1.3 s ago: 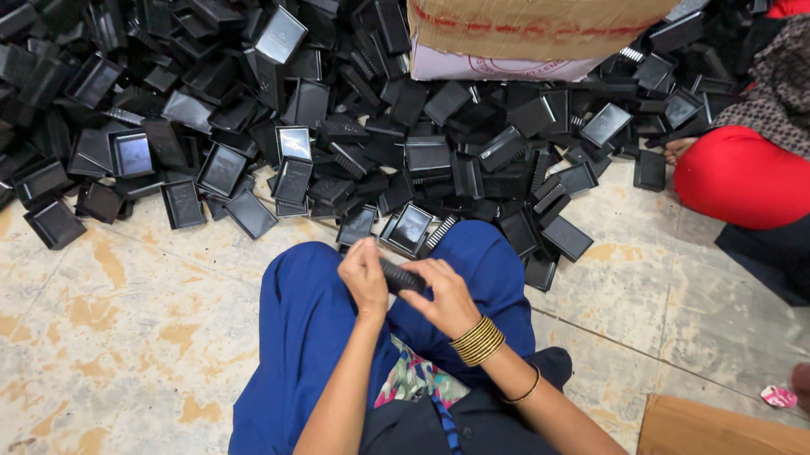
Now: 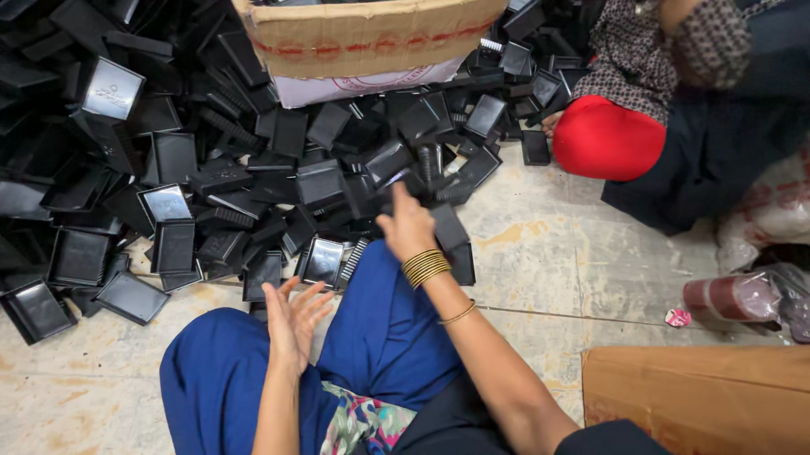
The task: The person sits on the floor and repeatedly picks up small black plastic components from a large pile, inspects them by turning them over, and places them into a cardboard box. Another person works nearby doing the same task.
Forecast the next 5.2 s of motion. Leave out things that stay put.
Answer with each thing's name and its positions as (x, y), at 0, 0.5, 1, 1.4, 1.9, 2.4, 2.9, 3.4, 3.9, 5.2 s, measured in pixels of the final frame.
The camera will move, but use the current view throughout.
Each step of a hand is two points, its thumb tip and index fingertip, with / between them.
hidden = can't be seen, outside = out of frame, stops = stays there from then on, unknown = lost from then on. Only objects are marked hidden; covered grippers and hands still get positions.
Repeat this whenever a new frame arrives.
black plastic case half: hidden hidden (461, 242) (409, 296) (346, 300) (336, 310) (334, 305) (318, 345) (295, 17) hidden
ribbed black plastic case half: hidden (328, 265) (328, 265) (326, 262) (326, 317) (326, 317) (329, 306) (316, 348) (291, 21) hidden
left hand: (264, 287)/(299, 277) (247, 289)/(290, 264) (315, 303)/(314, 261) (339, 282)/(317, 244) (294, 305)/(311, 271) (300, 306)/(313, 272) (286, 314)/(300, 277) (250, 311)/(295, 331) (234, 313)/(265, 292) (333, 210)/(302, 185)
right hand: (379, 219)/(399, 184) (416, 249)/(414, 230) (464, 252)/(470, 237) (420, 296)/(429, 270) (351, 327)/(358, 272) (336, 337)/(339, 275) (340, 339)/(341, 280) (332, 368)/(331, 341) (339, 180)/(336, 130) (411, 294)/(418, 261)

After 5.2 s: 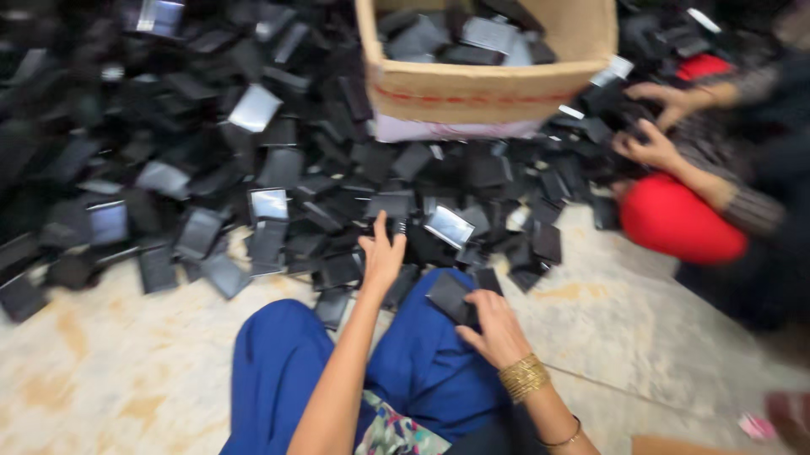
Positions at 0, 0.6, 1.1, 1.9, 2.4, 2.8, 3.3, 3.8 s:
black plastic case half: (452, 298) (391, 291) (391, 299) (383, 280) (383, 271) stops
ribbed black plastic case half: (390, 210) (378, 295) (383, 277) (379, 289) (410, 276) stops
shallow black plastic tray: (157, 269) (157, 269) (157, 269) (157, 269) (155, 259) (197, 253) (183, 236) (183, 236)
left hand: (400, 236)/(377, 209) (362, 288)/(364, 257) (354, 295)/(364, 265) (322, 281)/(353, 286) (176, 253)/(148, 266) (184, 218)/(146, 228) (289, 182)/(271, 168) (54, 217)/(48, 237)
right hand: (460, 328)/(472, 298) (394, 326)/(399, 276) (395, 321)/(402, 288) (398, 288)/(401, 264) (405, 274)/(405, 244) (399, 280)/(400, 274) (420, 285)/(416, 280) (423, 296)/(418, 291)

